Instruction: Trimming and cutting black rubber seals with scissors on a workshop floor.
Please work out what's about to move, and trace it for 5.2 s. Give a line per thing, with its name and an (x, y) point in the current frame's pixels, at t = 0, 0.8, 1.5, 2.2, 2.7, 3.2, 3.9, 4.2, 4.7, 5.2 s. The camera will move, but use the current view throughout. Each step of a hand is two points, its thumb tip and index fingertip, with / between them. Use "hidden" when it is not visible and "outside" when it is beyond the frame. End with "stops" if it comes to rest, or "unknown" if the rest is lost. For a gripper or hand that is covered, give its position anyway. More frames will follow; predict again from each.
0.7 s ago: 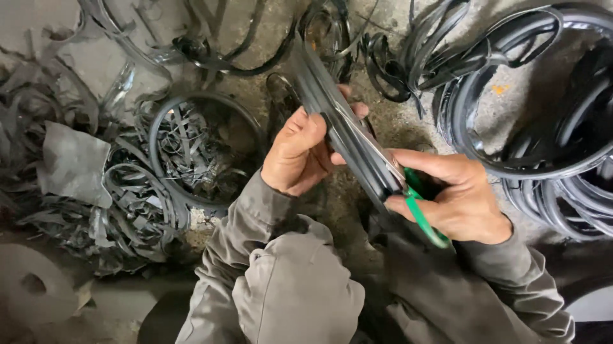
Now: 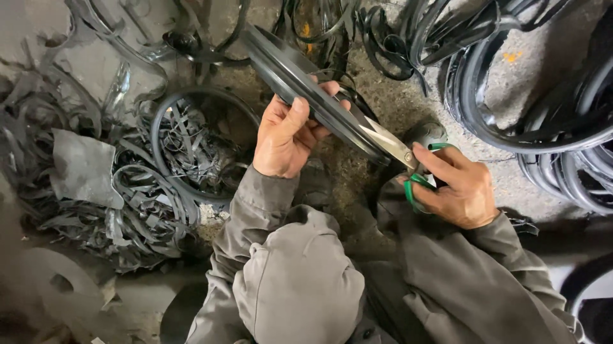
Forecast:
green-handled scissors: (408, 160) (400, 159) (395, 150) (393, 148) (399, 158) (398, 158) (395, 152) (397, 149) (383, 128) (370, 125)
black rubber ring seal: (316, 96) (319, 100) (323, 97) (330, 112) (312, 103) (316, 104) (327, 108) (332, 108) (339, 114) (338, 118)
left hand: (298, 101)/(312, 79) (315, 111)/(327, 91) (344, 126)/(352, 110) (306, 101)/(325, 85) (292, 104)/(311, 86) (316, 115)/(331, 96) (350, 134)/(356, 121) (359, 143)/(366, 129) (370, 154)/(378, 140) (366, 156)/(371, 142)
right hand: (407, 180)/(416, 146) (397, 180)/(406, 144) (389, 174)/(402, 136) (389, 172)/(399, 136) (396, 180)/(407, 144) (395, 181)/(403, 146) (391, 181)/(394, 176) (393, 178)/(397, 157) (388, 158)/(388, 128) (376, 145)/(375, 112)

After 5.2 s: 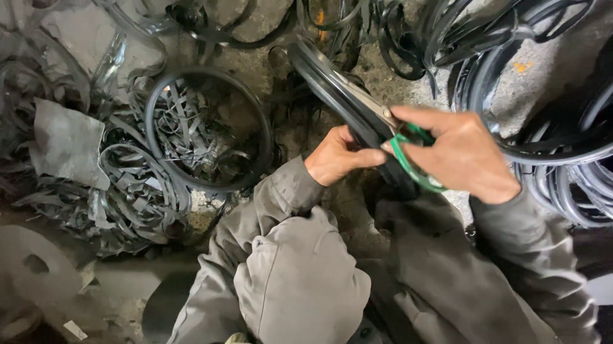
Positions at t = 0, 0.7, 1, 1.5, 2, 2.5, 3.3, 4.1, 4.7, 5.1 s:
green-handled scissors: (392, 122) (425, 157) (414, 160) (412, 158) (408, 158) (404, 154) (402, 138) (399, 152) (424, 164) (425, 161)
black rubber ring seal: (352, 113) (327, 91) (325, 84) (334, 90) (333, 94) (333, 97) (344, 106) (356, 125) (338, 88) (348, 93)
left hand: (378, 154)/(383, 140) (310, 97)/(325, 83) (309, 90)/(323, 79) (320, 100)/(331, 86) (334, 112)/(340, 96) (347, 122)/(352, 106) (376, 153)/(381, 137) (321, 115)/(356, 84) (333, 104)/(344, 80) (353, 112)/(366, 91)
right hand: (396, 144)/(398, 109) (421, 179)/(434, 142) (411, 179)/(424, 144) (406, 181)/(419, 146) (403, 183)/(409, 161) (399, 181)/(407, 155) (400, 169)/(402, 163) (397, 177)/(400, 138) (419, 186)/(433, 151) (422, 182)/(435, 147)

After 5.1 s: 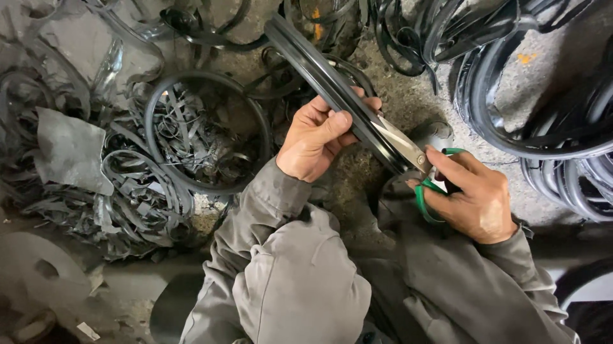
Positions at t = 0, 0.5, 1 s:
left hand: (343, 115)/(356, 92) (349, 128)/(362, 105) (367, 143)/(372, 128)
right hand: (419, 184)/(431, 148) (412, 186)/(426, 150) (408, 186)/(413, 177)

